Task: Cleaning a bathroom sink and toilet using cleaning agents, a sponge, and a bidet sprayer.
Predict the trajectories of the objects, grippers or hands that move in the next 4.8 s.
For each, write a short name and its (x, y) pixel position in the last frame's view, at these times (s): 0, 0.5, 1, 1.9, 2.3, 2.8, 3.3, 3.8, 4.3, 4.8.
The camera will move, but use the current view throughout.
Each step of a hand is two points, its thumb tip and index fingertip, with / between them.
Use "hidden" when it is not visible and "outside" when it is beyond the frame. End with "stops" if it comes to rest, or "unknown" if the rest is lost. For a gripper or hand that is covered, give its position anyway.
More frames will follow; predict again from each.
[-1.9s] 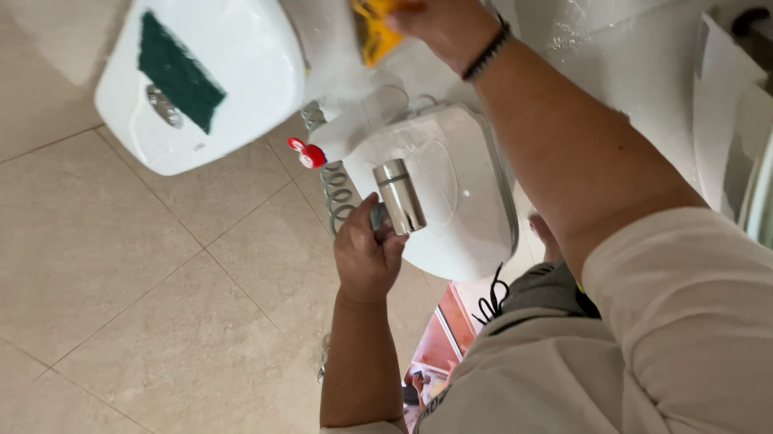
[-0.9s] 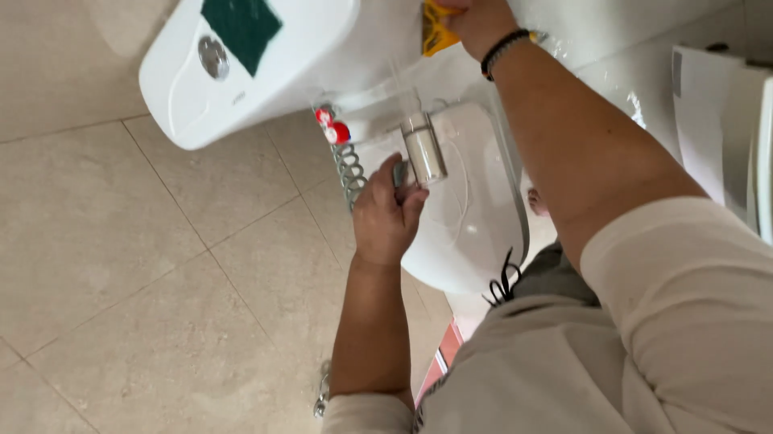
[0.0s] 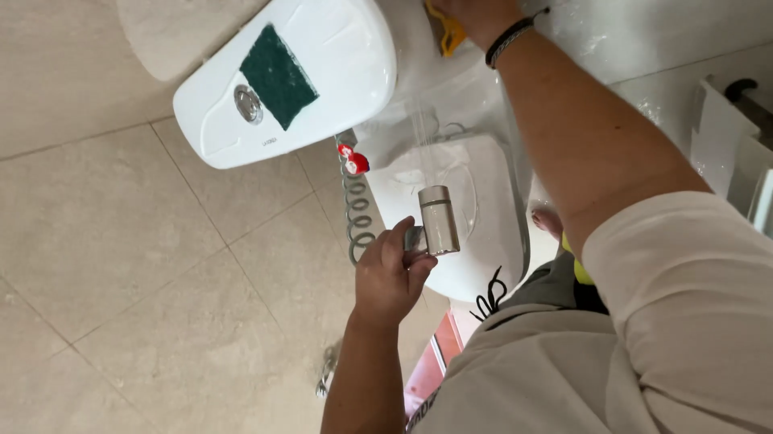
chrome bidet sprayer with coiled hose: (435, 227) (428, 216) (428, 211) (424, 220) (423, 213) (438, 209) (431, 200) (430, 204) (421, 206) (423, 200)
yellow blade scraper: (448, 29) (433, 30) (416, 32) (422, 34) (424, 35) (447, 43) (426, 49) (413, 56) (442, 37) (421, 56)
left hand: (435, 257)/(407, 218) (438, 250)/(403, 210) (437, 243)/(403, 203) (432, 245)/(398, 208) (431, 243)/(399, 206) (439, 236)/(409, 199) (436, 230)/(406, 192) (435, 232)/(402, 195) (429, 236)/(397, 199) (427, 230)/(395, 192)

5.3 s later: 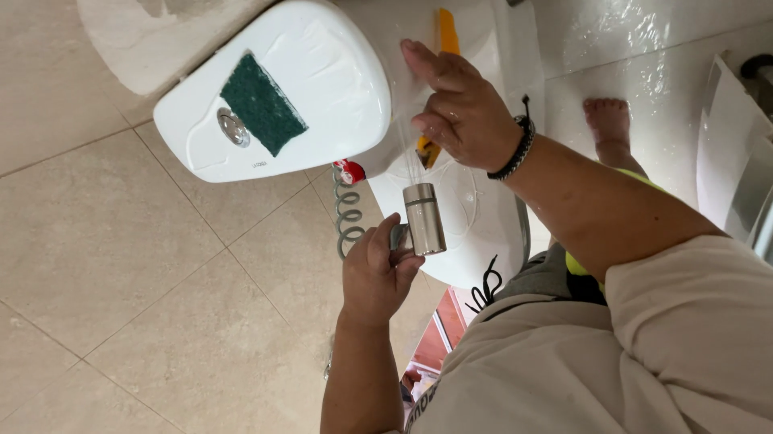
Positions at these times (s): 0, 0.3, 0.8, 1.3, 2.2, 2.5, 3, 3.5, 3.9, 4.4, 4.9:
chrome bidet sprayer with coiled hose: (420, 225) (415, 226) (427, 222) (423, 221) (419, 198) (420, 200) (410, 203) (426, 200) (426, 201) (416, 198) (414, 203)
yellow blade scraper: (441, 84) (469, 104) (468, 102) (455, 39) (428, 47) (429, 56) (466, 65) (435, 57) (457, 89) (443, 60) (451, 85)
left hand: (428, 255)/(393, 216) (426, 256)/(390, 216) (434, 252)/(400, 211) (431, 251)/(397, 211) (429, 230)/(396, 193) (430, 230)/(396, 194) (423, 233)/(388, 197) (433, 229)/(402, 192) (435, 229)/(402, 191) (427, 231)/(395, 197) (425, 230)/(392, 196)
right hand: (416, 121)/(442, 122) (453, 98)/(467, 104) (447, 103)/(438, 42) (453, 42)/(441, 25) (417, 75)/(397, 36) (418, 80)/(396, 40) (439, 77)/(431, 19) (431, 84)/(413, 50) (426, 73)/(413, 48) (424, 51)/(413, 23) (425, 65)/(414, 36)

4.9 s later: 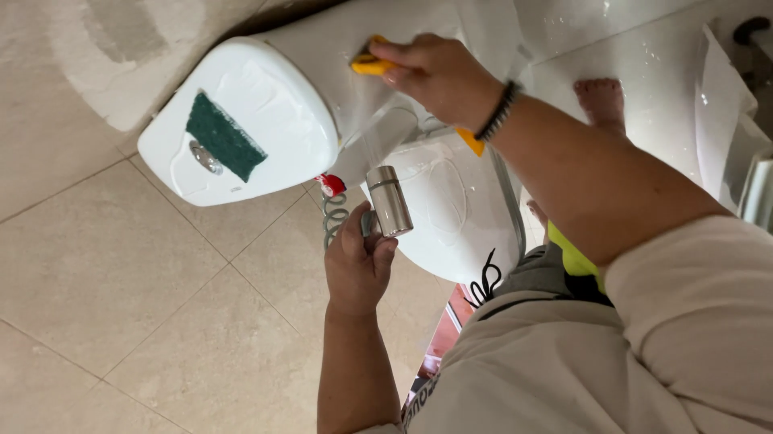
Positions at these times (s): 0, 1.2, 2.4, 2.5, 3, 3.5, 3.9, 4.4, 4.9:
chrome bidet sprayer with coiled hose: (385, 209) (384, 210) (384, 217) (381, 217) (378, 220) (378, 215) (379, 220) (375, 229) (378, 240)
yellow blade scraper: (413, 87) (415, 107) (403, 92) (406, 89) (402, 86) (403, 83) (392, 83) (418, 104) (409, 55)
left hand: (398, 235)/(364, 203) (398, 237)/(364, 205) (399, 246)/(364, 213) (397, 247)/(364, 214) (391, 246)/(356, 214) (394, 247)/(359, 213) (397, 249)/(360, 216) (390, 256)/(356, 225) (396, 264)/(359, 232)
right hand: (383, 70)/(370, 42) (378, 87)/(369, 54) (372, 64)/(363, 34) (373, 63)/(361, 33) (370, 51)/(361, 32) (378, 66)/(367, 37) (368, 65)/(357, 35) (390, 95)/(378, 64) (400, 66)/(399, 50)

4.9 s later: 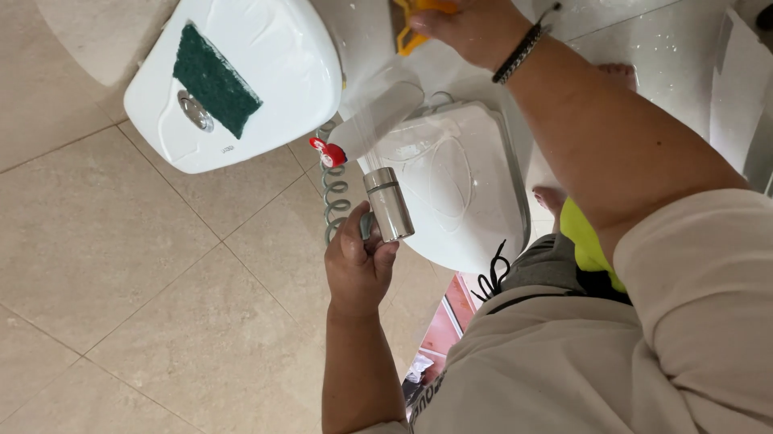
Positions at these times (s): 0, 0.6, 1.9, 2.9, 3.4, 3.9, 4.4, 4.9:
chrome bidet sprayer with coiled hose: (385, 212) (383, 204) (394, 214) (385, 219) (387, 218) (388, 214) (395, 198) (394, 187)
yellow blade scraper: (425, 17) (403, 21) (395, 39) (384, 43) (407, 38) (395, 31) (381, 24) (407, 4)
left hand: (404, 239)/(365, 204) (401, 230)/(363, 199) (407, 242)/(372, 208) (400, 249)/(365, 213) (401, 248)/(367, 213) (403, 244)/(369, 208) (408, 230)/(370, 193) (406, 220)/(368, 181)
right hand: (415, 29)/(415, 12) (394, 40)/(379, 0) (389, 53)/(381, 21) (390, 47)/(386, 30) (395, 44)/(392, 28) unknown

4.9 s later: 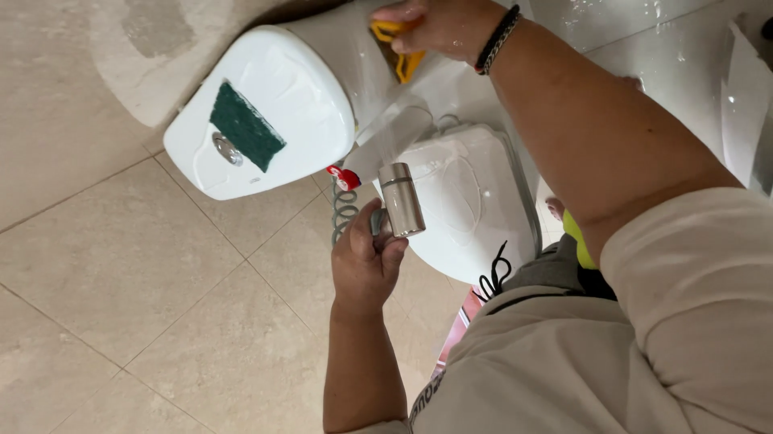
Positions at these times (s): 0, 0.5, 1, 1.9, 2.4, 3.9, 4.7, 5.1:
chrome bidet sprayer with coiled hose: (399, 207) (394, 204) (391, 206) (389, 214) (393, 220) (389, 212) (409, 197) (457, 266)
yellow blade scraper: (406, 41) (393, 42) (416, 35) (381, 44) (381, 43) (355, 43) (403, 76) (447, 164)
left hand: (410, 238)/(375, 202) (409, 231)/(373, 201) (405, 235)/(367, 203) (403, 242)/(367, 211) (411, 253)/(374, 220) (405, 243)/(370, 211) (419, 231)/(383, 202) (455, 289)/(432, 260)
right hand: (385, 51)/(372, 27) (388, 49)/(369, 25) (393, 38)/(385, 17) (372, 52)/(365, 34) (378, 45)/(373, 26) (346, 48)/(332, 24) (371, 59)/outside (430, 141)/(435, 116)

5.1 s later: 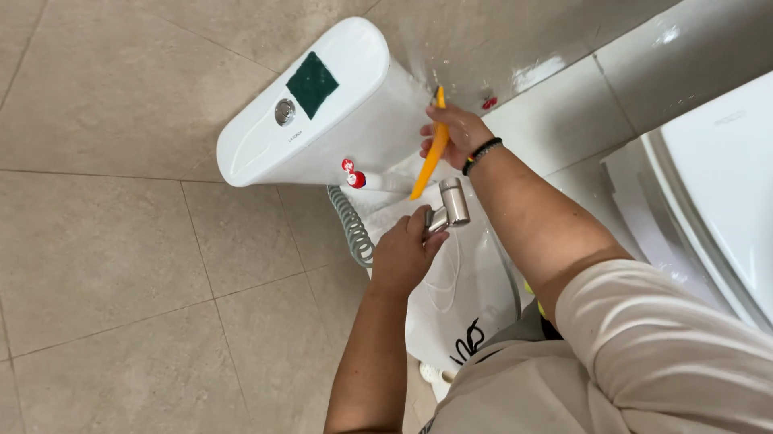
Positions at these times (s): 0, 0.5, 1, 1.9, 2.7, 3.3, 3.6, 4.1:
chrome bidet sprayer with coiled hose: (447, 210) (416, 217) (457, 206) (414, 284) (442, 246) (436, 233) (444, 240) (437, 235)
yellow blade scraper: (436, 145) (532, 158) (510, 136) (516, 189) (470, 189) (490, 188) (507, 187) (489, 231)
left hand: (446, 236)/(425, 209) (429, 240)/(399, 210) (456, 229)/(439, 209) (419, 303)/(397, 285) (448, 260)/(431, 248) (433, 248)/(421, 237) (428, 247)/(423, 234) (434, 251)/(423, 230)
right hand: (427, 111)/(429, 112) (519, 122)/(521, 122) (498, 116)/(488, 108) (499, 189)/(493, 156) (461, 190)/(448, 173) (482, 192)/(473, 178) (500, 191)/(489, 177) (497, 234)/(470, 224)

